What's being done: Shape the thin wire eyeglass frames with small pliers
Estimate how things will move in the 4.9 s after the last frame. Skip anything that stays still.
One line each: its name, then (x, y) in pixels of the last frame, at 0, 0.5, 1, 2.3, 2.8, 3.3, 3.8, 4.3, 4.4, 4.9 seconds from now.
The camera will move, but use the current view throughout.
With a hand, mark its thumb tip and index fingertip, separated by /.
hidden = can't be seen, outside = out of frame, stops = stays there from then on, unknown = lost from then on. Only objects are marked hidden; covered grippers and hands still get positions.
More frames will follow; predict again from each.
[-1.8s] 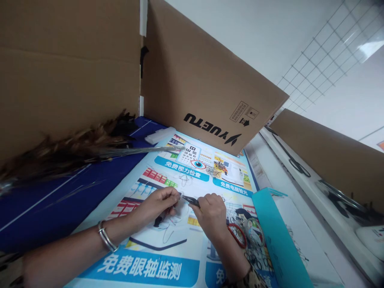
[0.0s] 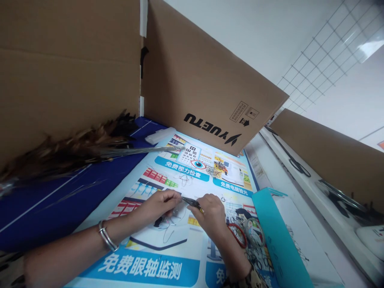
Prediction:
left hand: (182, 198)/(179, 205) (182, 200)/(179, 205) (182, 201)/(179, 207) (182, 200)/(178, 208) (179, 201)/(178, 207) (178, 201)/(176, 207) (179, 202)/(178, 207) (177, 204)/(177, 207) (177, 204)/(176, 207) (180, 202)/(176, 207)
right hand: (190, 207)/(197, 206) (195, 203)/(199, 201) (191, 208)/(197, 207) (191, 209)/(198, 208) (189, 210)/(197, 210) (188, 210)/(196, 211) (189, 209)/(197, 211) (188, 210)/(195, 211) (188, 211)/(196, 211) (187, 212)/(193, 215)

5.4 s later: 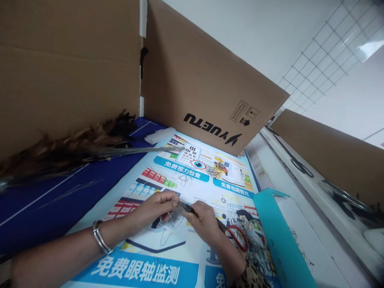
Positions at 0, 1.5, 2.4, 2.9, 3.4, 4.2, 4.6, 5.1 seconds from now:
right hand: (185, 213)/(190, 217) (188, 210)/(193, 210) (187, 210)/(193, 211) (187, 210)/(193, 210) (187, 210)/(193, 213) stops

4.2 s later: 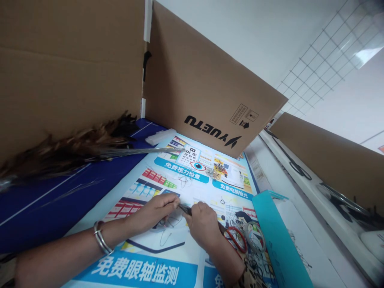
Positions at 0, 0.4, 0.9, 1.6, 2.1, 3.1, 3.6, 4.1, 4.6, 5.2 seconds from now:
left hand: (180, 203)/(176, 212) (180, 204)/(175, 213) (179, 201)/(175, 208) (176, 195)/(176, 202) (177, 196)/(176, 203) (179, 201)/(174, 209) (177, 197)/(173, 207) (177, 200)/(174, 206) (177, 196)/(174, 205) (179, 198)/(175, 205)
right hand: (185, 215)/(193, 213) (184, 216)/(192, 214) (185, 214)/(191, 215) (172, 222)/(186, 218) (175, 221)/(187, 218) (190, 210)/(194, 214) (192, 211)/(193, 214) (191, 212)/(192, 213) (188, 214)/(194, 218) (191, 213)/(199, 219)

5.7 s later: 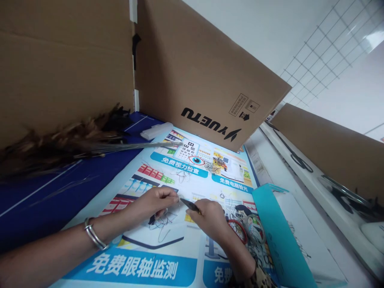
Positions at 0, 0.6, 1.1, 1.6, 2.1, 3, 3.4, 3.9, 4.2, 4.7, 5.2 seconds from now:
thin wire eyeglass frame: (170, 209) (168, 211) (175, 215) (172, 213) stops
left hand: (179, 196)/(176, 204) (177, 195)/(172, 203) (180, 204)/(176, 213) (179, 198)/(173, 209) (179, 197)/(174, 207) (180, 199)/(175, 206) (179, 202)/(178, 208) (180, 202)/(178, 208) (179, 202)/(177, 209) (179, 198)/(177, 204) (177, 201)/(178, 205)
right hand: (190, 211)/(198, 215) (174, 218)/(186, 216) (187, 205)/(192, 209) (186, 209)/(195, 215) (185, 212)/(193, 218) (188, 212)/(199, 219) (188, 215)/(200, 220) (187, 213)/(198, 220) (186, 212)/(197, 220) (185, 210)/(190, 209) (185, 209)/(192, 207)

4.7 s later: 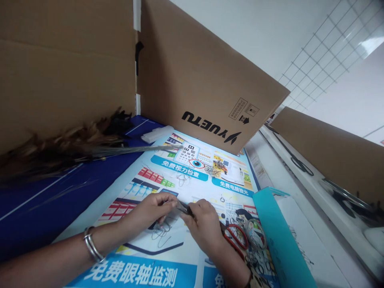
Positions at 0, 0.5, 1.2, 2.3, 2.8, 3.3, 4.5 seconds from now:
small dark pliers: (186, 209) (185, 208) (184, 210) (184, 214) (181, 218) (184, 215) (177, 225)
thin wire eyeglass frame: (171, 214) (171, 215) (172, 215) (171, 218) (166, 224) (165, 223) (163, 232)
left hand: (179, 202)/(177, 208) (177, 205)/(177, 209) (179, 206)/(179, 210) (178, 206)/(175, 214) (174, 213)/(172, 219) (174, 209)/(169, 215) (166, 223)/(166, 228)
right hand: (184, 214)/(190, 213) (185, 214)/(192, 211) (185, 216)/(192, 213) (181, 220)/(190, 224) (177, 226)/(186, 228) (179, 222)/(190, 228) (171, 234)/(180, 233)

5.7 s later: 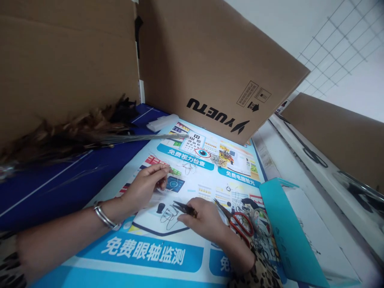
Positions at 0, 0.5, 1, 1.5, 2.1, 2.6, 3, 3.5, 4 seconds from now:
small dark pliers: (186, 209) (188, 211) (186, 211) (198, 197) (191, 203) (185, 207) (192, 200) (182, 225) (182, 220)
thin wire eyeglass frame: (170, 212) (170, 212) (170, 212) (170, 212) (170, 212) (175, 206) (185, 199) stops
left hand: (171, 169)/(171, 173) (174, 172)/(173, 180) stops
right hand: (179, 218)/(188, 214) (196, 210)/(198, 210) (196, 212)/(197, 214) (202, 203)/(207, 202) (203, 205)/(202, 207) (197, 209)/(195, 210) (203, 202)/(202, 204) (196, 225)/(196, 229) (192, 219)/(194, 222)

